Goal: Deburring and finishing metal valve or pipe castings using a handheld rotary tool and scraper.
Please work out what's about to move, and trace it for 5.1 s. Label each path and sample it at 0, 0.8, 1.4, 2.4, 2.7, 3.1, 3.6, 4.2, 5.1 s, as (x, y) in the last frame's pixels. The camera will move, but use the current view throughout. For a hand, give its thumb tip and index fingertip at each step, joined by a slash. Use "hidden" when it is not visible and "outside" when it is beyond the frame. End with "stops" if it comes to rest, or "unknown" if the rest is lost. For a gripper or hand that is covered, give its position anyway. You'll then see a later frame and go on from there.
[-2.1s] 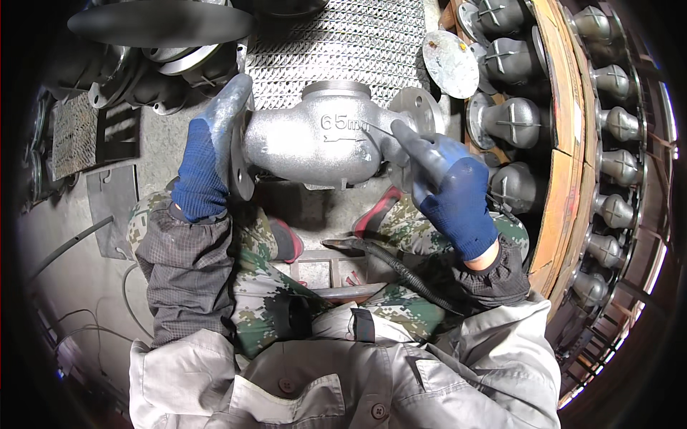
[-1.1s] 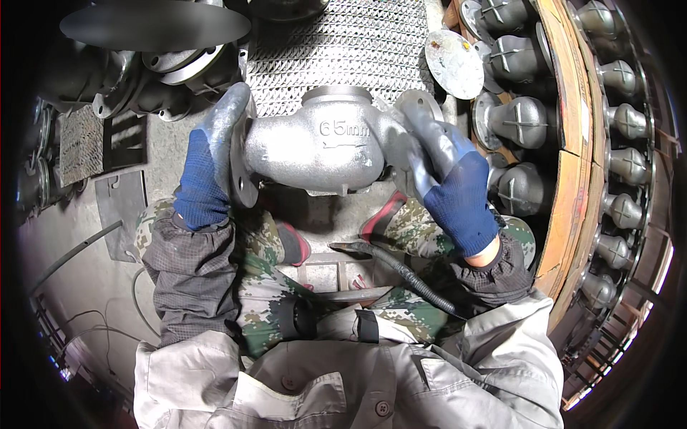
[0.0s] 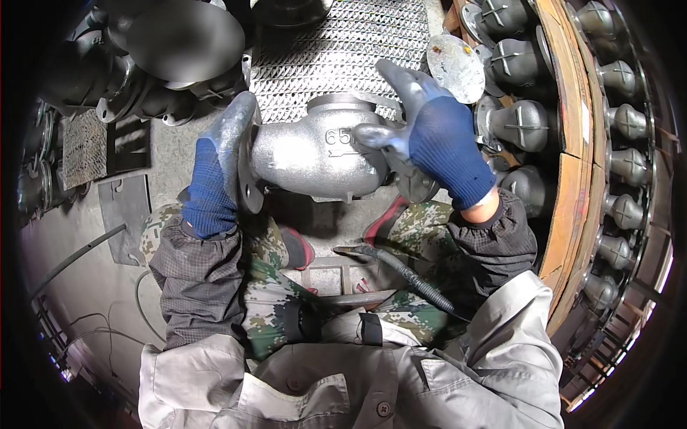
grey flanged valve casting: (337, 151) (337, 151) (337, 151) (340, 150) (338, 150) (341, 149) (342, 150) (332, 156) (296, 145)
left hand: (264, 130)/(270, 94) (250, 99)/(274, 102) (250, 98)/(275, 99) (260, 102)/(277, 99) (261, 106)/(274, 101) (260, 116)/(274, 95) (232, 117)/(242, 94) (207, 149)/(228, 120) (233, 195)/(177, 108)
right hand: (364, 126)/(391, 63) (423, 157)/(408, 131) (421, 153)/(406, 127) (363, 111)/(387, 69) (377, 129)/(398, 81) (376, 115)/(395, 85) (470, 155)/(456, 146) (422, 159)/(407, 153) (390, 150)/(374, 147)

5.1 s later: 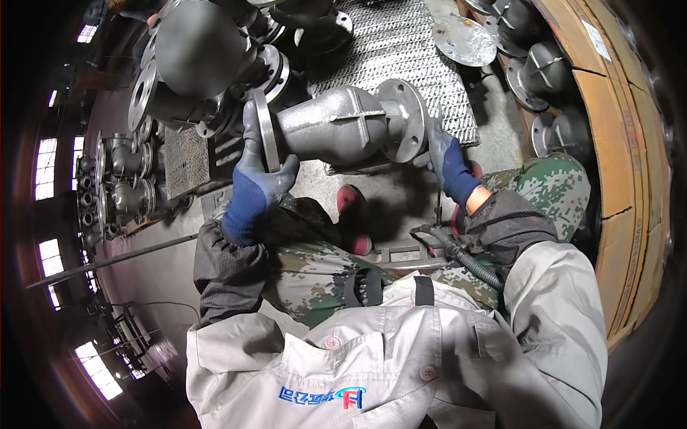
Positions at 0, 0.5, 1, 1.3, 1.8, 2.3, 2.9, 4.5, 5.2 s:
grey flanged valve casting: (338, 127) (346, 124) (345, 106) (344, 107) (348, 110) (404, 96) (402, 107) (382, 64) hidden
thin flat metal scraper: hidden (456, 105) (476, 113) (479, 98) hidden hidden hidden hidden (670, 177)
left hand: (290, 156)/(249, 106) (272, 118)/(276, 80) (284, 83)/(266, 64) (262, 80)/(274, 79) (254, 76)/(277, 64) (342, 84)/(343, 65) (343, 73)/(353, 77) (286, 46)/(305, 18) unknown
right hand: (426, 124)/(417, 128) (443, 90)/(423, 102) (472, 72)/(451, 70) (466, 75)/(441, 65) (388, 136)/(383, 91) (468, 78)/(451, 47) (434, 54)/(431, 41) (482, 15)/(469, 5) unknown

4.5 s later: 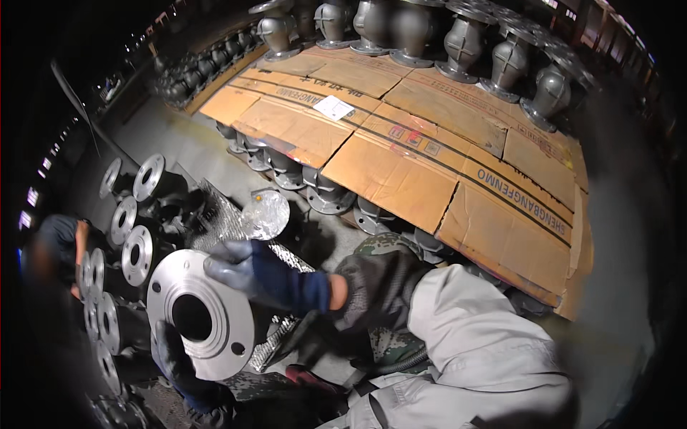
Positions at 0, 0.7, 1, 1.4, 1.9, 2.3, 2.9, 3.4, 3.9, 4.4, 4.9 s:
grey flanged valve casting: (209, 313) (441, 76) (448, 72) (457, 65) (439, 81) stops
grey flanged valve casting: (159, 249) (159, 249) (159, 249) (159, 249) (159, 249) (166, 285) (215, 313) (235, 336) (226, 329) (247, 314) (238, 323)
thin flat metal scraper: hidden (482, 91) (461, 95) (397, 113) (232, 182) hidden hidden hidden (238, 256) (270, 255) (244, 263)
left hand: (166, 333)/(163, 310) (414, 34)/(414, 42) (299, 168)/(296, 159) (268, 333)/(267, 333) (199, 311)/(196, 307) (152, 248)/(144, 243) (197, 318)/(178, 290) (217, 354)/(202, 335) (175, 348)/(179, 339) (202, 321)/(208, 306) (197, 326)/(210, 321)
right hand: (215, 260)/(209, 257) (481, 18)/(482, 24) unknown

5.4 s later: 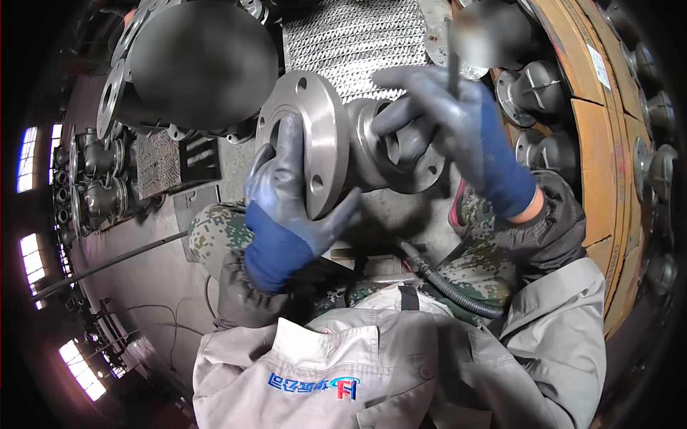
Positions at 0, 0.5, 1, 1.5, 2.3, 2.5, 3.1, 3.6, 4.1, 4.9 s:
grey flanged valve casting: (360, 145) (329, 139) (312, 134) (322, 138) (307, 118) (302, 132) (317, 169) stops
thin flat metal scraper: (454, 86) (446, 126) (441, 150) (437, 165) (416, 188) (422, 199) (465, 202) (416, 197) (405, 172) (396, 154)
left hand: (337, 188)/(291, 104) (264, 176)/(236, 123) (250, 152)/(248, 142) (254, 148)/(247, 107) (244, 162)/(210, 105) (240, 171)/(228, 143) (260, 213)/(242, 192) (261, 212)/(238, 188) (259, 212)/(237, 188) (262, 211)/(244, 188)
right hand: (418, 83)/(388, 86) (425, 137)/(417, 139) (406, 139)/(401, 132) (411, 117)/(409, 127) (402, 121)/(391, 134) (396, 132)/(387, 140) (448, 178)/(420, 182) (413, 213)/(410, 180) (416, 190)/(411, 164) (416, 189)/(409, 176)

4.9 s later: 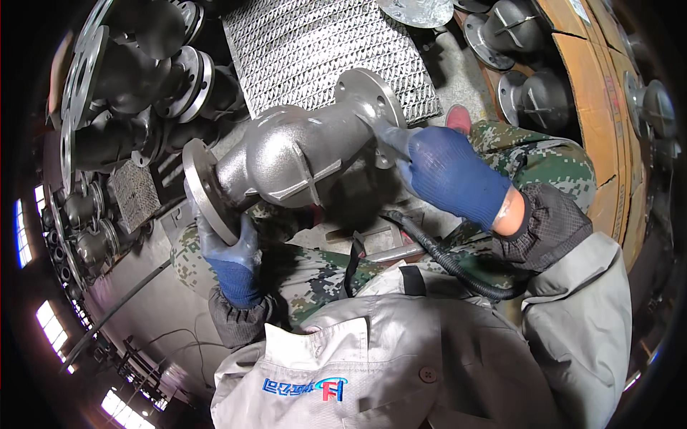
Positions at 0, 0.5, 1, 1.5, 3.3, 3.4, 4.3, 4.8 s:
grey flanged valve casting: (294, 156) (295, 151) (304, 114) (299, 93) (295, 88) (293, 87) (333, 92) (339, 96)
thin flat metal scraper: (370, 123) (359, 129) (464, 111) (424, 135) (388, 59) (391, 63) (448, 78) (440, 139)
left hand: (242, 217)/(218, 197) (246, 209)/(216, 186) (247, 139)/(201, 113) (224, 111)/(186, 80) (212, 88)/(241, 72) (210, 90)/(236, 72) (208, 75)/(213, 55) (241, 95)/(257, 81)
right hand: (401, 159)/(390, 145) (394, 146)/(370, 126) (462, 77)/(449, 55) (408, 90)/(405, 78) (356, 12)/(348, 58) (360, 30)/(345, 55) (425, 47)/(411, 31) (435, 58)/(420, 56)

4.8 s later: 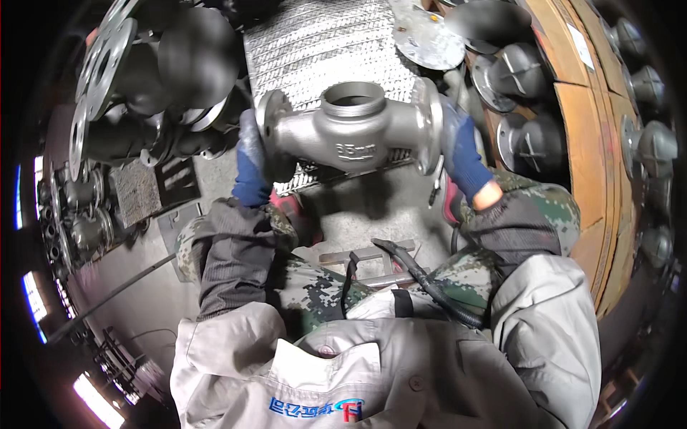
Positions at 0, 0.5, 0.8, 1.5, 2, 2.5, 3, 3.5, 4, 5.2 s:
grey flanged valve casting: (352, 129) (309, 167) (303, 167) (314, 108) (294, 145) (299, 158) (311, 144) (293, 130) (281, 120) (345, 123)
thin flat metal scraper: (438, 177) (405, 200) (427, 213) (417, 166) (410, 200) (419, 201) (424, 191) (415, 192) hidden (452, 108)
left hand: (262, 116)/(277, 103) (228, 182)/(223, 159) (213, 168)/(203, 144) (274, 131)/(231, 69) (228, 171)/(200, 132) (227, 175)/(214, 143) (234, 149)/(235, 119) (177, 132)/(186, 111) (204, 148)/(200, 124) (282, 80)/(281, 57)
right hand: (443, 101)/(429, 97) (380, 150)/(371, 121) (394, 133)/(392, 132) (402, 103)/(404, 103) (389, 128)/(384, 128) (387, 126)/(386, 127) (401, 117)/(400, 117) (380, 116)/(381, 117) (377, 93)/(370, 96) (424, 108)/(422, 75)

